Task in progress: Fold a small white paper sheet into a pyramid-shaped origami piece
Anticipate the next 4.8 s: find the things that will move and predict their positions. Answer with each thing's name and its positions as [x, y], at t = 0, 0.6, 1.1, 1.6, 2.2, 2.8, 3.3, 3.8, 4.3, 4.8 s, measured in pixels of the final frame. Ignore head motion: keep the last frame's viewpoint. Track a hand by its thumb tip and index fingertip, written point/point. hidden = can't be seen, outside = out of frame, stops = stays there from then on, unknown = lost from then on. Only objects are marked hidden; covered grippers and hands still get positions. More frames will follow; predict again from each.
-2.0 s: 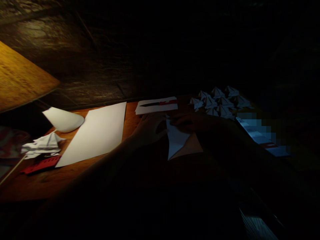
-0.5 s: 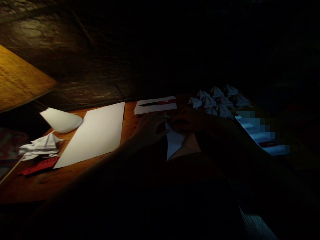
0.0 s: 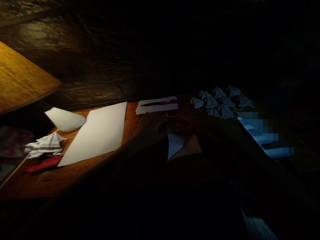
right hand: [176, 129]/[171, 120] [185, 127]/[177, 127] [194, 129]/[185, 130] [200, 130]/[193, 133] [191, 128]/[188, 127] [178, 128]/[177, 127] [178, 130]/[178, 130] [177, 129]/[177, 130] [178, 129]/[175, 127] [175, 127]/[173, 127]

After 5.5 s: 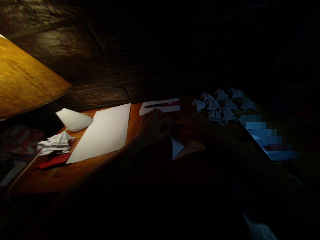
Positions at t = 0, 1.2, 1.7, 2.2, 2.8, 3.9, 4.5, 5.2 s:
small creased white paper sheet: [185, 143] [185, 143] [184, 141] [184, 141] [179, 140] stops
right hand: [180, 129]/[176, 128] [181, 130]/[175, 127] [179, 130]/[171, 121] [180, 127]/[173, 120] [179, 124]/[175, 123] [192, 124]/[184, 130] [198, 129]/[191, 134] [199, 129]/[191, 134]

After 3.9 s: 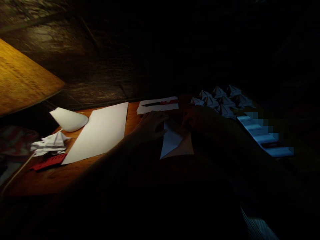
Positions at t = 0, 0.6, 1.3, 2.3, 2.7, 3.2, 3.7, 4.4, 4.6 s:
left hand: [166, 130]/[170, 118] [165, 130]/[170, 118] [166, 130]/[170, 119] [165, 130]/[171, 119] [165, 131]/[169, 119] [164, 131]/[170, 122] [165, 131]/[168, 116] [167, 131]/[164, 115] [165, 126]/[163, 113]
right hand: [191, 123]/[182, 128] [197, 127]/[190, 132] [197, 127]/[190, 133] [197, 129]/[190, 133] [184, 125]/[177, 127] [179, 131]/[176, 133] stops

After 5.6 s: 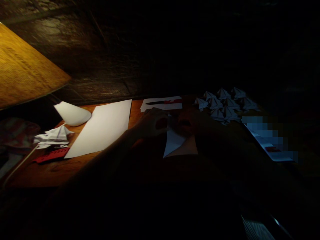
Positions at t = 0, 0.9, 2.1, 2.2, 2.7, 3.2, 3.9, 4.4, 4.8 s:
left hand: [167, 130]/[169, 119] [170, 128]/[170, 118] [170, 127]/[173, 123] [170, 128]/[173, 122] [170, 128]/[173, 122] [170, 128]/[173, 122] [169, 128]/[171, 117] [170, 128]/[170, 114] [170, 128]/[169, 112]
right hand: [180, 127]/[176, 126] [181, 119]/[174, 118] [186, 121]/[183, 121] [186, 122]/[183, 122] [193, 126]/[187, 127] [193, 128]/[186, 127] [186, 130]/[183, 130] [185, 133]/[182, 130] [186, 134]/[182, 129]

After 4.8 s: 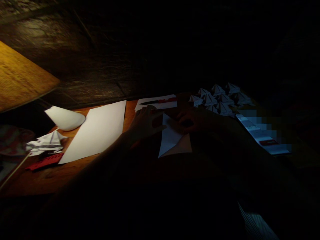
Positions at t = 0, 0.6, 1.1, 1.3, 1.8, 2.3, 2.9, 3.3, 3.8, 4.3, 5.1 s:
small creased white paper sheet: [174, 138] [177, 139] [177, 139] [177, 139] [179, 138] [179, 138] [178, 139] [178, 137] [178, 138] [176, 133] [162, 133]
left hand: [165, 127]/[164, 112] [165, 129]/[168, 114] [165, 131]/[168, 120] [164, 132]/[167, 120] [165, 133]/[166, 120] [164, 132]/[166, 120] [164, 133]/[166, 119] [164, 133]/[166, 120] [164, 131]/[165, 114] [160, 119]/[159, 107] [163, 122]/[163, 117]
right hand: [181, 133]/[177, 128] [183, 126]/[176, 125] [183, 126]/[174, 125] [183, 126]/[175, 125] [184, 126]/[176, 125] [187, 125]/[178, 126] [188, 126]/[178, 125] [187, 127]/[177, 125] [178, 129]/[173, 122] [180, 120]/[176, 120] [171, 119]/[171, 115]

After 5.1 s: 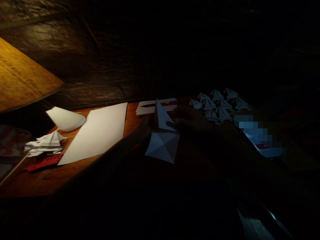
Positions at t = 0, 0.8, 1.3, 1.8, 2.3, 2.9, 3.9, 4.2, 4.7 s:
small creased white paper sheet: [163, 135] [164, 130] [163, 129] [162, 136] [160, 152] stops
left hand: [164, 125]/[164, 120] [163, 124]/[163, 120] [162, 124]/[164, 112] [161, 127]/[167, 114] [167, 131]/[161, 127] [167, 134]/[166, 126] [169, 135]/[171, 132] stops
right hand: [172, 122]/[172, 117] [177, 114]/[174, 107] [180, 115]/[177, 106] [181, 116]/[179, 111] [176, 122]/[171, 120] [170, 121]/[172, 123] [169, 118]/[172, 122] stops

